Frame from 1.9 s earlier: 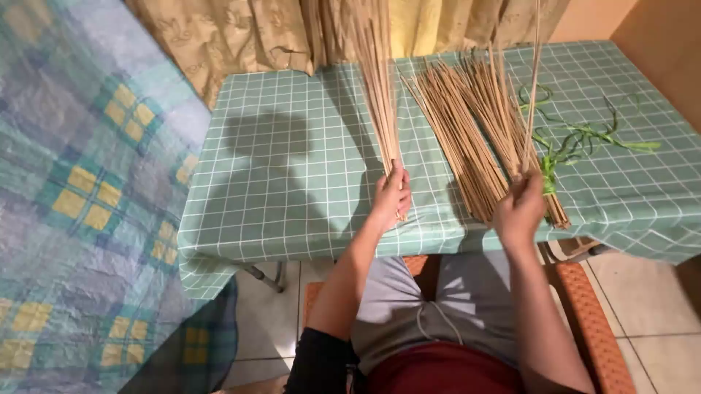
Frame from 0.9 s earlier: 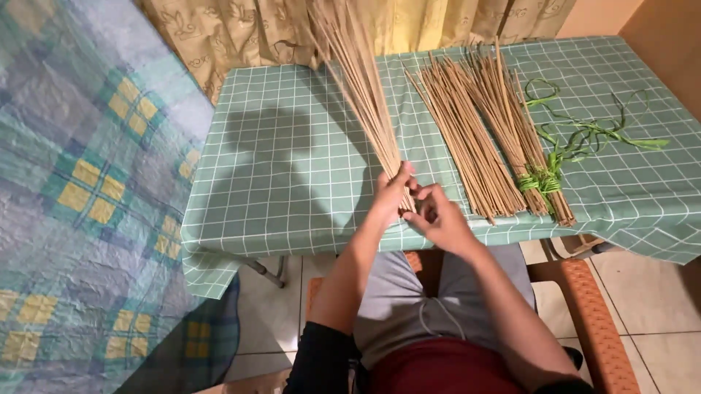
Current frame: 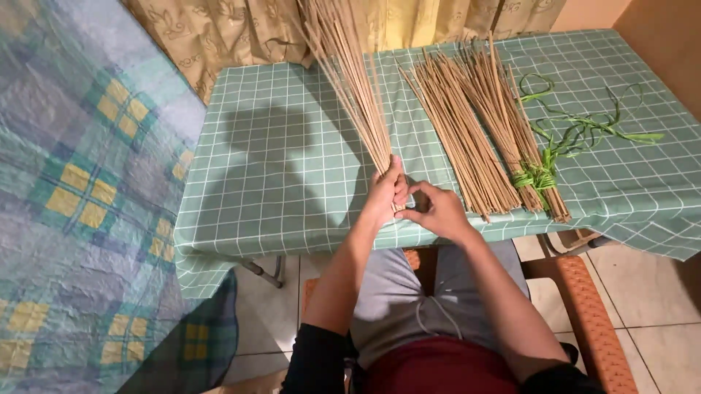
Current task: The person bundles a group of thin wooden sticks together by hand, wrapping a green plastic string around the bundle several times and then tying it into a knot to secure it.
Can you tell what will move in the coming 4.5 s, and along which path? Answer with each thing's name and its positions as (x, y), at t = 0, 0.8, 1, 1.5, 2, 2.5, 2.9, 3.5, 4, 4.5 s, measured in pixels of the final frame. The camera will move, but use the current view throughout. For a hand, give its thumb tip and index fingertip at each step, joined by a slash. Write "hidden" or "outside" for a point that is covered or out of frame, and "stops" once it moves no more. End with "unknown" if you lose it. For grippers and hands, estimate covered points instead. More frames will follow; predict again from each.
bundle of thin wooden sticks: (364, 109) (367, 110) (365, 109) (372, 108) (370, 116) (335, 116) (390, 116) (388, 122) (388, 116) (379, 118)
left hand: (397, 155)/(400, 179) (399, 155)/(402, 174) (398, 155)/(403, 174) (410, 159)/(407, 176) (414, 163)/(411, 176) (400, 137)/(400, 173) (432, 168)/(421, 198) (382, 163)/(413, 183) (388, 167)/(420, 181) (417, 165)/(422, 195)
right hand: (399, 217)/(409, 193) (476, 192)/(484, 193) (492, 188)/(495, 182) (483, 180)/(469, 172) (410, 210)/(419, 195) (474, 191)/(486, 179) (442, 186)/(445, 180) (472, 190)/(477, 188) (450, 194)/(450, 201) (421, 215)/(421, 202)

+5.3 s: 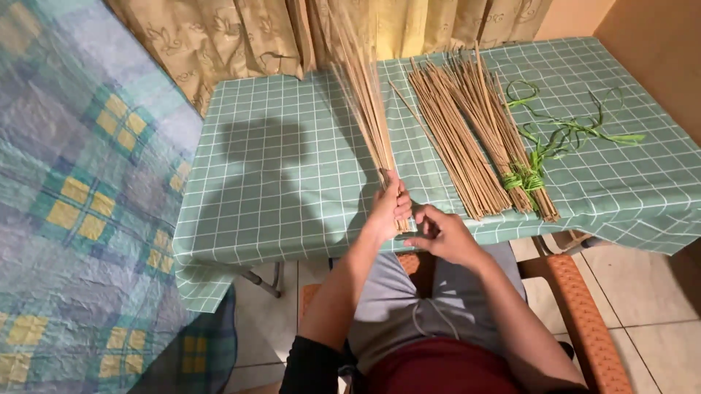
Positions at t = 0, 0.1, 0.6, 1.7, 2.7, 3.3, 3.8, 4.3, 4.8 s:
bundle of thin wooden sticks: (373, 126) (376, 131) (379, 129) (386, 134) (392, 133) (393, 131) (394, 137) (383, 138) (374, 139)
left hand: (392, 172)/(403, 194) (392, 174)/(406, 193) (370, 174)/(405, 192) (375, 173)/(413, 189) (381, 172)/(417, 190) (406, 169)/(418, 188) (422, 183)/(419, 196) (418, 183)/(414, 195) (405, 177)/(399, 194)
right hand: (408, 245)/(419, 225) (408, 239)/(416, 225) (466, 201)/(473, 199) (478, 189)/(476, 188) (492, 200)/(497, 181) (416, 217)/(417, 219) (415, 220)/(422, 222) (418, 228)/(426, 227) (457, 211)/(467, 210)

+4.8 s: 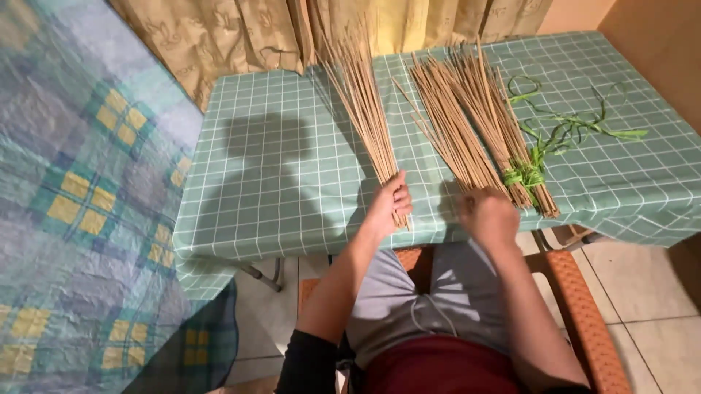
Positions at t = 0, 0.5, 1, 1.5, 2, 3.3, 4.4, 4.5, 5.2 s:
bundle of thin wooden sticks: (373, 131) (376, 126) (378, 128) (362, 122) (335, 118) (441, 98) (395, 111) (394, 107) (401, 107)
green plastic string: (590, 127) (590, 127) (590, 127) (590, 127) (590, 127) (590, 127) (590, 127) (590, 127) (561, 87)
left hand: (405, 170)/(399, 187) (410, 174)/(403, 188) (409, 173)/(405, 186) (406, 163)/(406, 183) (400, 146)/(401, 179) (442, 215)/(436, 212) (383, 164)/(407, 197) (382, 164)/(407, 196) (391, 165)/(409, 199)
right hand: (457, 204)/(466, 204) (489, 193)/(495, 196) (515, 186)/(518, 178) (411, 226)/(412, 223) (465, 205)/(445, 201) (418, 120)/(418, 109) (564, 160)/(564, 151) (569, 155)/(567, 151) (560, 75)/(566, 78)

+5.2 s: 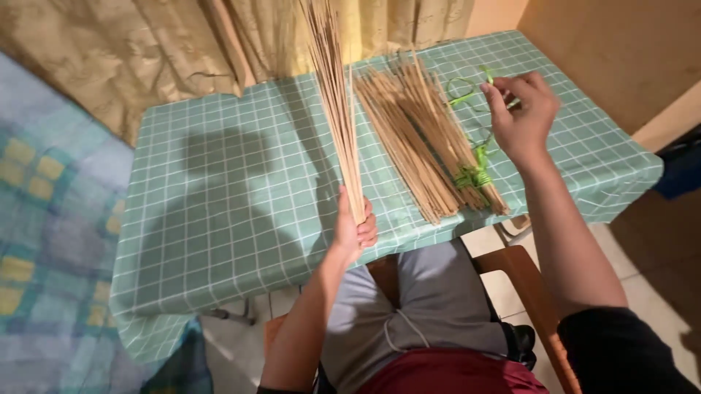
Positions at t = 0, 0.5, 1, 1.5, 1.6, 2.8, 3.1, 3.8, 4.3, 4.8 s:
bundle of thin wooden sticks: (342, 126) (270, 139) (234, 152) (285, 138) (287, 136) (358, 133) (331, 122) (370, 129) (368, 123) (346, 126)
green plastic string: (489, 93) (346, 187) (308, 236) (316, 193) (324, 191) (348, 201) (357, 204) (381, 219) (398, 219) (361, 239)
left hand: (341, 185)/(364, 217) (337, 186)/(348, 191) (310, 178)/(320, 188) (345, 191)/(344, 206) (353, 201)/(341, 221) (383, 210)/(378, 221) (362, 189)/(376, 199) (398, 237)/(380, 227) (411, 237)/(396, 223) (371, 237)/(374, 206)
right hand: (485, 82)/(491, 84) (358, 226)/(372, 240) (396, 278)/(386, 280) (397, 173)/(389, 168) (395, 177)/(386, 172) (379, 228)/(370, 204) (392, 233)/(394, 223) (359, 196)/(378, 169) (363, 197)/(380, 185) (372, 201)/(383, 182)

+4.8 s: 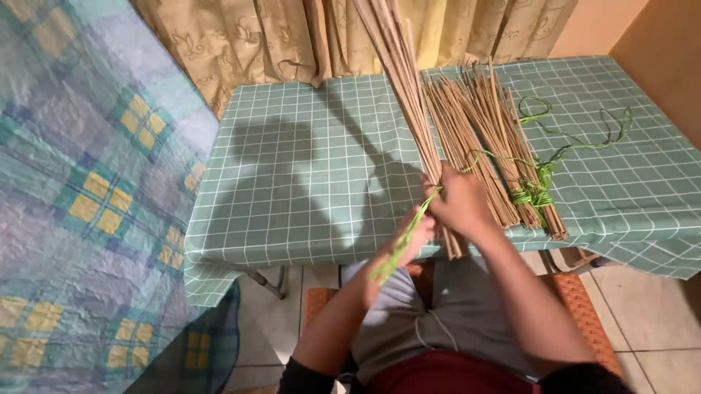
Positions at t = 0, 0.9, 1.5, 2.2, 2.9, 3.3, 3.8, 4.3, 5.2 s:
bundle of thin wooden sticks: (416, 123) (328, 175) (376, 193) (383, 206) (358, 192) (357, 191) (366, 187) (325, 173) (318, 167)
green plastic string: (411, 230) (457, 213) (444, 187) (451, 176) (485, 161) (424, 230) (423, 177) (400, 164) (409, 180)
left hand: (417, 233)/(425, 206) (383, 172)/(386, 175) (384, 173)/(387, 177) (430, 192)/(434, 203) (401, 180)/(415, 181) (402, 180)/(416, 180) (407, 182)/(419, 178) (396, 169)/(404, 171) (396, 154)/(409, 156)
right hand: (428, 197)/(441, 182) (465, 225)/(466, 227) (446, 187)/(426, 179) (463, 201)/(445, 195) (489, 202)/(466, 166) (427, 209)/(425, 206) (420, 204)/(418, 219) (442, 215)/(433, 215) (422, 229)/(406, 217)

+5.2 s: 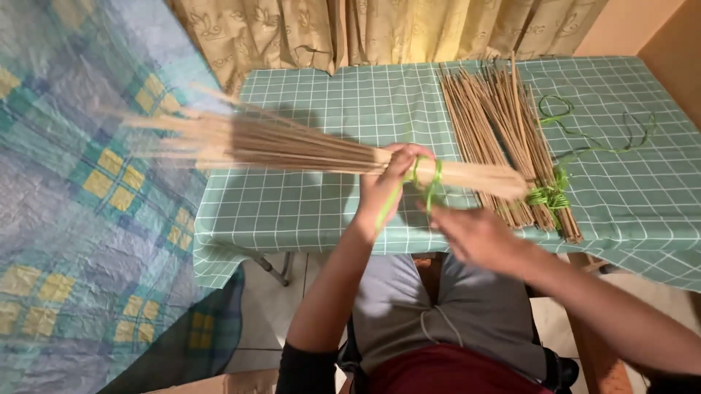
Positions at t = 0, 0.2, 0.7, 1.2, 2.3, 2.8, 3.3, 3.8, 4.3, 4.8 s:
bundle of thin wooden sticks: (334, 156) (352, 164) (333, 165) (338, 168) (354, 184) (334, 183) (367, 184) (384, 189) (333, 190) (340, 189)
green plastic string: (427, 175) (433, 197) (434, 183) (422, 149) (436, 185) (424, 186) (426, 191) (436, 200) (413, 186) (425, 192)
left hand: (416, 148)/(429, 150) (420, 173)/(436, 183) (421, 168)/(430, 170) (393, 141)/(409, 141) (416, 176)/(419, 178) (403, 177)/(400, 177) (408, 178)/(412, 180) (420, 185)/(427, 190) (395, 170)/(396, 167) (408, 176)/(408, 169)
right hand: (437, 226)/(421, 213) (480, 176)/(468, 172) (494, 176)/(481, 174) (450, 235)/(441, 229) (456, 236)/(457, 234) (462, 234)/(450, 226) (455, 246)/(440, 235) (449, 228)/(446, 229) (427, 187)/(420, 187) (436, 189)/(431, 186)

